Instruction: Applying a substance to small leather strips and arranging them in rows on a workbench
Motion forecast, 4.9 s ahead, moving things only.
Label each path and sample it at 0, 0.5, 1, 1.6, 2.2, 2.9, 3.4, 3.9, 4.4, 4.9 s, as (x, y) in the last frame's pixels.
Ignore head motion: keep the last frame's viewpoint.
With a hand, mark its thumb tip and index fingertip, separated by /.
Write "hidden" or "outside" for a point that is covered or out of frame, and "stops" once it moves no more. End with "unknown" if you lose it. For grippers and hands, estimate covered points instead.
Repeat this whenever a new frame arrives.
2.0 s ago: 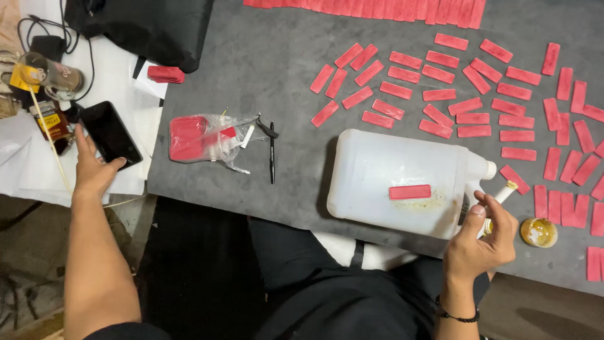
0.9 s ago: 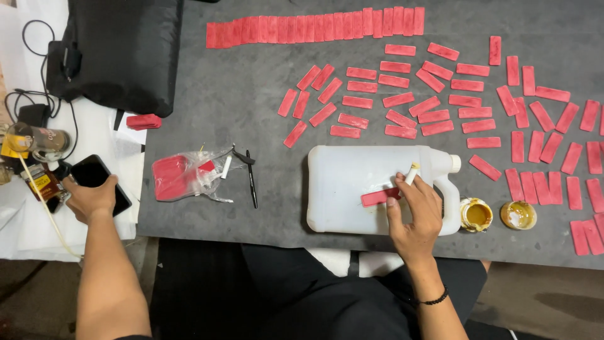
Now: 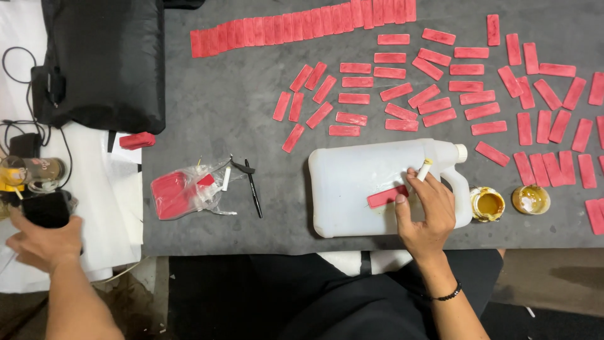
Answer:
white glue applicator stick: (424, 170) (421, 170) (421, 172) (478, 211) (513, 212) (506, 207) (522, 207) (536, 212) outside (488, 209)
right hand: (404, 194)/(409, 179) (392, 191)/(403, 176) (397, 193)/(404, 178) (485, 217)/(485, 209) (524, 215)/(520, 209) (499, 205)/(501, 200) (517, 204)/(519, 201) (538, 210)/(538, 208) outside (497, 211)/(496, 203)

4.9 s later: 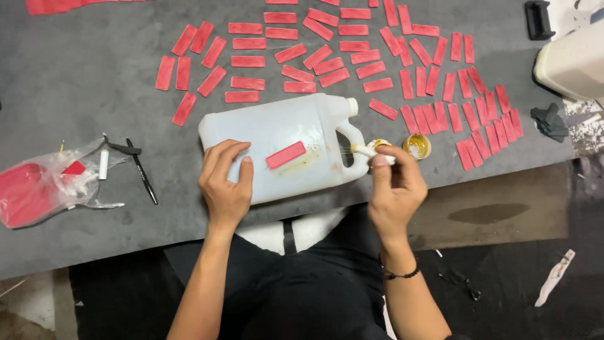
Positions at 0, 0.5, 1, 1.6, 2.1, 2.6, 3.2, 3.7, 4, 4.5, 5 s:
white glue applicator stick: (372, 153) (276, 165) (278, 151) (268, 156) (281, 155) (289, 156) (289, 148) (287, 145) (307, 147) (299, 154) (282, 159)
right hand: (378, 154)/(378, 147) (282, 166)/(278, 162) (281, 158)/(276, 155) (278, 157)/(272, 156) (287, 161)/(280, 159) (294, 159)/(288, 158) (296, 150)/(289, 148) (300, 145)/(293, 144) (312, 149)/(306, 149) (306, 155)/(301, 155) (292, 161)/(286, 160)

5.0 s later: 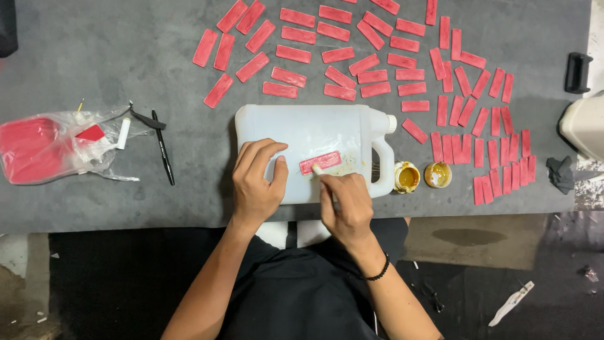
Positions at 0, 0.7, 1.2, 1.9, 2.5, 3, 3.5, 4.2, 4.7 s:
white glue applicator stick: (320, 173) (317, 161) (310, 164) (343, 155) (376, 173) (374, 172) (375, 171) (369, 146) (362, 151)
red leather strip: (320, 162) (320, 162) (320, 162) (320, 162) (320, 162) (321, 165) (326, 166) (263, 13) outside
left hand: (278, 154)/(286, 147) (267, 151)/(282, 146) (265, 151)/(282, 146) (268, 154)/(285, 149) (291, 173)/(300, 163) (299, 178)/(300, 170) (308, 178)/(310, 171) (240, 20)/(239, 13) outside
right hand: (330, 177)/(324, 175) (316, 168)/(312, 165) (317, 170)/(311, 168) (350, 158)/(346, 156) (388, 177)/(386, 173) (385, 174)/(383, 169) (386, 175)/(384, 170) (380, 152)/(378, 146) (374, 156)/(371, 152)

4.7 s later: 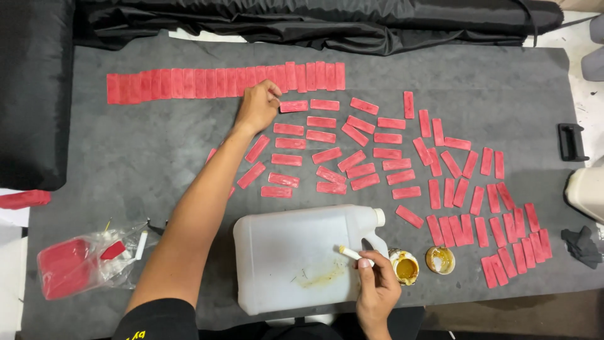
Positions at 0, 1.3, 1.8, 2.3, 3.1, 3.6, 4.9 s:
white glue applicator stick: (353, 255) (341, 301) (326, 314) (313, 317) (321, 320) (295, 322) (244, 261)
clear plastic bag: (87, 263) (87, 263) (91, 251) (92, 264) (164, 273) (167, 301) outside
bunch of red leather strips: (65, 268) (65, 268) (73, 258) (79, 261) (161, 263) (175, 276) (146, 331)
left hand: (271, 101)/(280, 97) (193, 299)/(190, 292) (51, 256)/(24, 258) (94, 257)/(62, 249) (147, 248)/(145, 239) (184, 276)/(160, 254) (104, 311)/(111, 297)
right hand: (365, 261)/(362, 256) (352, 309)/(351, 299) (336, 321)/(336, 312) (323, 324)/(323, 313) (328, 325)/(330, 317) (302, 325)/(302, 316) (255, 268)/(254, 255)

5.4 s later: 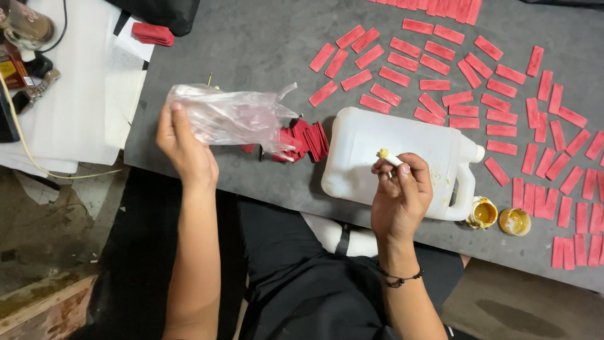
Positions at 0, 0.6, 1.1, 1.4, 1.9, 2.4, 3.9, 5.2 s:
white glue applicator stick: (393, 160) (381, 162) (391, 175) (391, 180) (395, 184) (396, 184) (406, 190) (421, 199)
clear plastic bag: (228, 115) (204, 106) (126, 99) stops
bunch of red leather strips: (300, 141) (300, 141) (300, 141) (300, 141) (300, 141) (290, 139) (296, 137) (284, 145)
black leather scrap: hidden (277, 101) (109, 47) stops
left hand: (181, 106)/(184, 95) (148, 113)/(145, 104) (141, 128)/(106, 145) (220, 131)/(205, 130) (255, 136)/(248, 120) (254, 151)/(259, 111) (307, 150)/(305, 130) (289, 127)/(296, 118)
right hand: (404, 167)/(403, 157) (391, 171)/(390, 161) (401, 182)/(400, 172) (402, 188)/(400, 178) (406, 190)/(403, 180) (406, 191)/(404, 182) (416, 197)/(414, 188) (432, 206)/(430, 198)

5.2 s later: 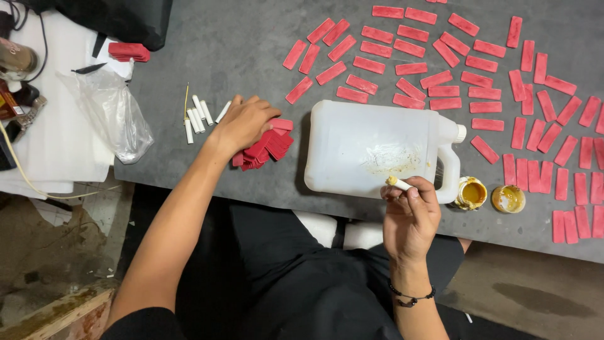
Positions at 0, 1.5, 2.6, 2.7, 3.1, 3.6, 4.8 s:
white glue applicator stick: (400, 184) (437, 200) (403, 154) (396, 149) (420, 155) (421, 170) (423, 173)
glue-stained jar lid: (508, 199) (508, 199) (508, 199) (508, 199) (508, 199) (508, 199) (484, 198)
left hand: (270, 127)/(276, 117) (375, 130)/(384, 124) (368, 138)/(378, 137) (367, 138)/(377, 136) (364, 140)/(375, 133) (366, 141)/(376, 119) (367, 137)/(375, 115)
right hand: (412, 191)/(409, 182) (450, 208)/(449, 198) (404, 160)/(413, 157) (399, 156)/(408, 151) (422, 165)/(425, 166) (422, 185)/(432, 184) (477, 212)/(492, 183)

